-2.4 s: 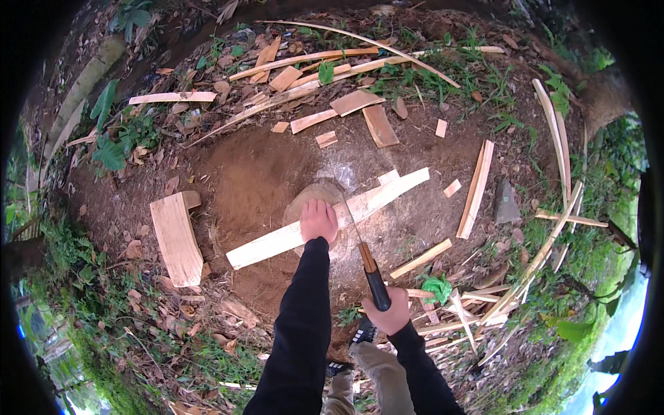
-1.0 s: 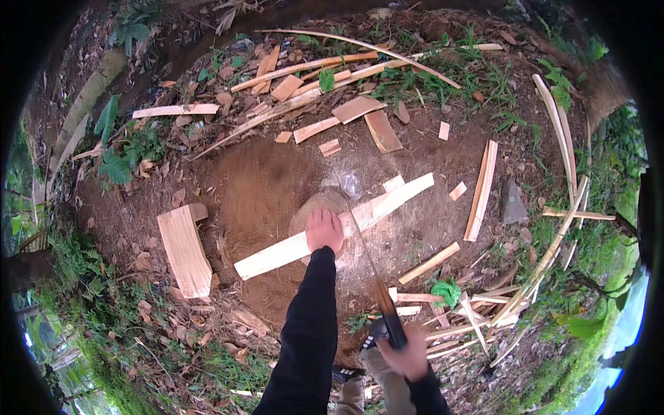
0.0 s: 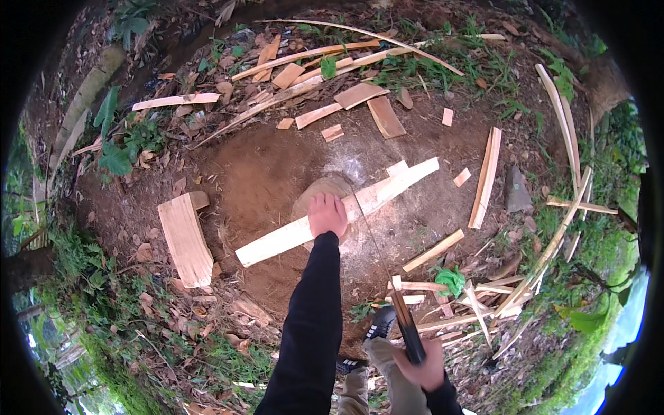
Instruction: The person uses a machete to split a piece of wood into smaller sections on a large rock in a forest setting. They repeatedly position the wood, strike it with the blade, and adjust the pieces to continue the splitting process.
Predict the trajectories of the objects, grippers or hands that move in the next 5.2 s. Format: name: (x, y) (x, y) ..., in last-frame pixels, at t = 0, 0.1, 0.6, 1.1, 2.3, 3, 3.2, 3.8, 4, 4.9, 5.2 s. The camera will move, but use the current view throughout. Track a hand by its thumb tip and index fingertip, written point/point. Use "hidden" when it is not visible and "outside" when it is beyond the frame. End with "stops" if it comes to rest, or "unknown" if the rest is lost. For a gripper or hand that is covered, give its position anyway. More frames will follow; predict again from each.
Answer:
hand saw with black and orange handle: (396, 299) (396, 292) (372, 233) (385, 275) (382, 265) (373, 248) (398, 284) (384, 272) (396, 297) (384, 256) (409, 317)
right hand: (391, 336)/(400, 340) (390, 327)/(401, 335) (378, 298)/(390, 305) (383, 323)/(394, 320) (374, 315)/(386, 307) (371, 292)/(385, 302) (393, 329)/(400, 334) (386, 321)/(394, 324) (396, 342)/(401, 341) (386, 310)/(396, 315) (406, 366)/(412, 368)

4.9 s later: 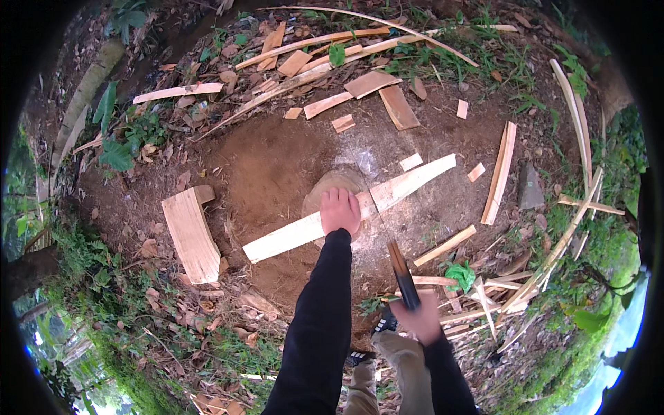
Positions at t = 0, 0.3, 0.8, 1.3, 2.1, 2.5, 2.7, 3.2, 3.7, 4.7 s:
hand saw with black and orange handle: (394, 254) (420, 318) (392, 253) (384, 232) (392, 244) (394, 241) (398, 286) (406, 316) (408, 304) (391, 224)
right hand: (396, 310)/(406, 315) (415, 367)/(422, 368) (394, 307)/(405, 310) (388, 294)/(399, 298) (389, 294)/(399, 297) (393, 301)/(404, 305) (393, 329)/(401, 325) (400, 353)/(411, 356) (401, 343)/(405, 327) (389, 290)/(399, 295)

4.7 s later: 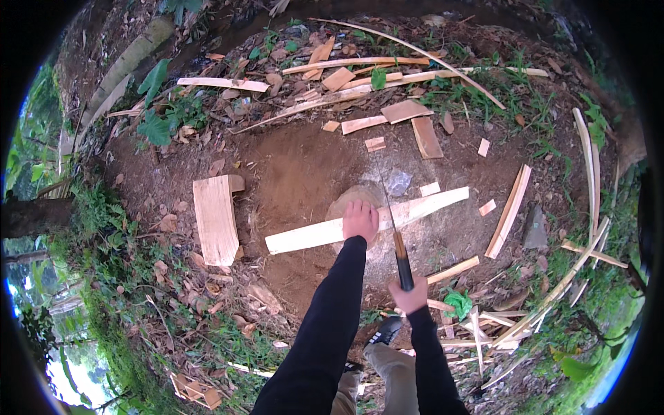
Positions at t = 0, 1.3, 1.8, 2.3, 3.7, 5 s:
hand saw with black and orange handle: (398, 242) (408, 357) (428, 378) (416, 392) (507, 396) hidden
long pale wooden plank: (335, 230) (331, 235) (335, 236) (339, 238) (312, 261) (312, 261)
short tapered pale wood piece: hidden (414, 264) (414, 264) (414, 264) (443, 390) outside
left hand: (366, 209)/(361, 211) (359, 214)/(354, 215) (376, 222)/(359, 210) (378, 236)/(367, 214) outside outside
right hand: (388, 300)/(397, 306) (399, 401)/(404, 405) outside outside outside unknown

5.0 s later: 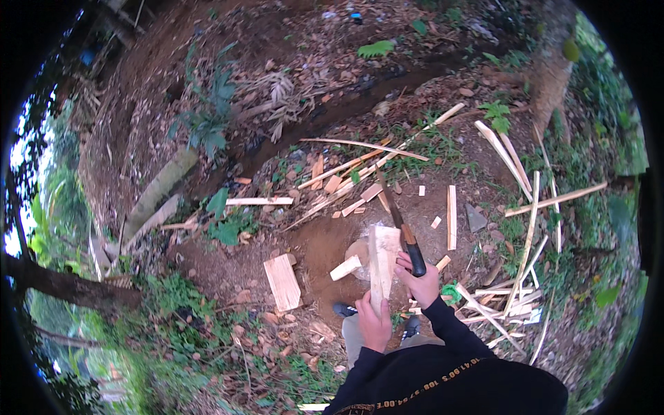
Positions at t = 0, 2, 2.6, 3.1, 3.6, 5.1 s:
hand saw with black and orange handle: (404, 226) (474, 298) (461, 292) (436, 290) (404, 277) (420, 280)
short tapered pale wood piece: (382, 265) (374, 242) (339, 280) (295, 285) (331, 275) (299, 282)
left hand: (383, 301)/(369, 292) (358, 231)/(354, 232) (379, 293)/(375, 283) (317, 294)/(314, 291) (332, 304)/(313, 305) (312, 305)/(304, 300)
right hand: (397, 269)/(401, 257) (476, 302)/(472, 315) (464, 302)/(463, 314) (441, 307)/(447, 313) (423, 310)/(431, 315) (438, 318)/(447, 324)

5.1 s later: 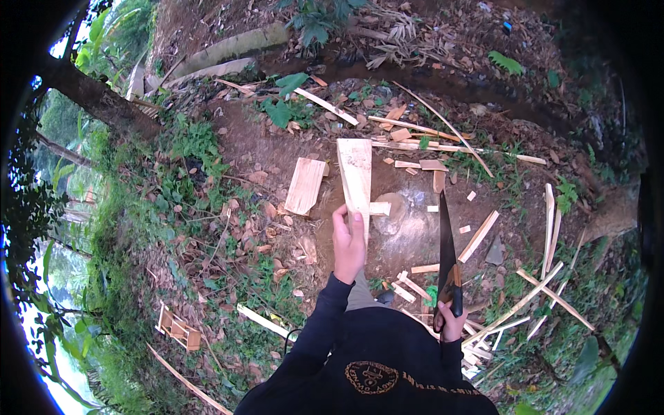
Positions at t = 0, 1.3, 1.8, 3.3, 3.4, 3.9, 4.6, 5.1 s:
hand saw with black and orange handle: (448, 259) (441, 264) (446, 289) (418, 276) (420, 281) (416, 281) (422, 289) (411, 286)
long pale wooden plank: (379, 209) (379, 209) (379, 209) (393, 193) (401, 206) (394, 212) (384, 203) (384, 206)
short tapered pale wood piece: (356, 187) (347, 221) (388, 263) (461, 230) stops
left hand: (359, 215)/(350, 206) (348, 228)/(355, 229) (399, 269)/(396, 274) (376, 219)/(370, 206) (373, 220)/(372, 206) (365, 212)/(368, 202) (369, 219)/(370, 211) (388, 213)/(388, 198)
right hand: (441, 303)/(444, 313) (435, 303)/(440, 311) (430, 316)/(433, 324) (407, 302)/(411, 307) (408, 305)/(413, 310) (404, 303)/(407, 309) (412, 317)/(417, 321) (402, 302)/(404, 308)

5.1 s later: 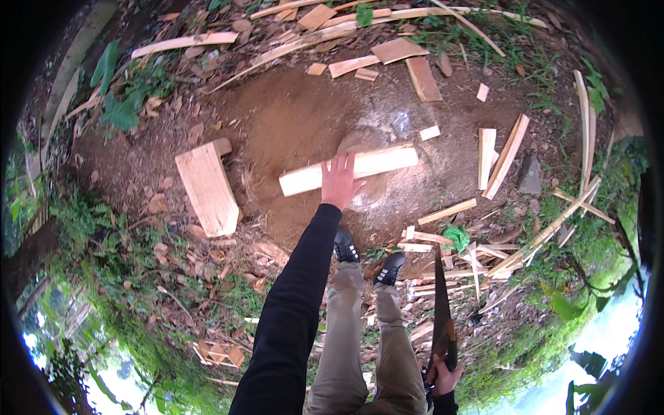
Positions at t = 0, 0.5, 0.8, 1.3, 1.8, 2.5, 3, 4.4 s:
hand saw with black and orange handle: (442, 316) (424, 307) (440, 308) (453, 313) (441, 325) (431, 324) (447, 315) (429, 241)
long pale wooden plank: (350, 168) (352, 172) (351, 171) (376, 165) (363, 170) (356, 175) (359, 174) (368, 167)
left hand: (361, 179)/(352, 152) (359, 183)/(361, 157) (361, 179)/(361, 155) (386, 165)/(383, 146) (361, 184)/(377, 170) (354, 185)/(355, 162) (357, 188)/(353, 166) (368, 154)/(362, 156)
right hand: (436, 356)/(440, 362) (415, 361)/(420, 366) (432, 356)/(436, 361) (448, 359)/(452, 363) (435, 371)/(440, 375) (421, 375)/(426, 379) (428, 368)/(435, 370) (428, 294)/(435, 295)

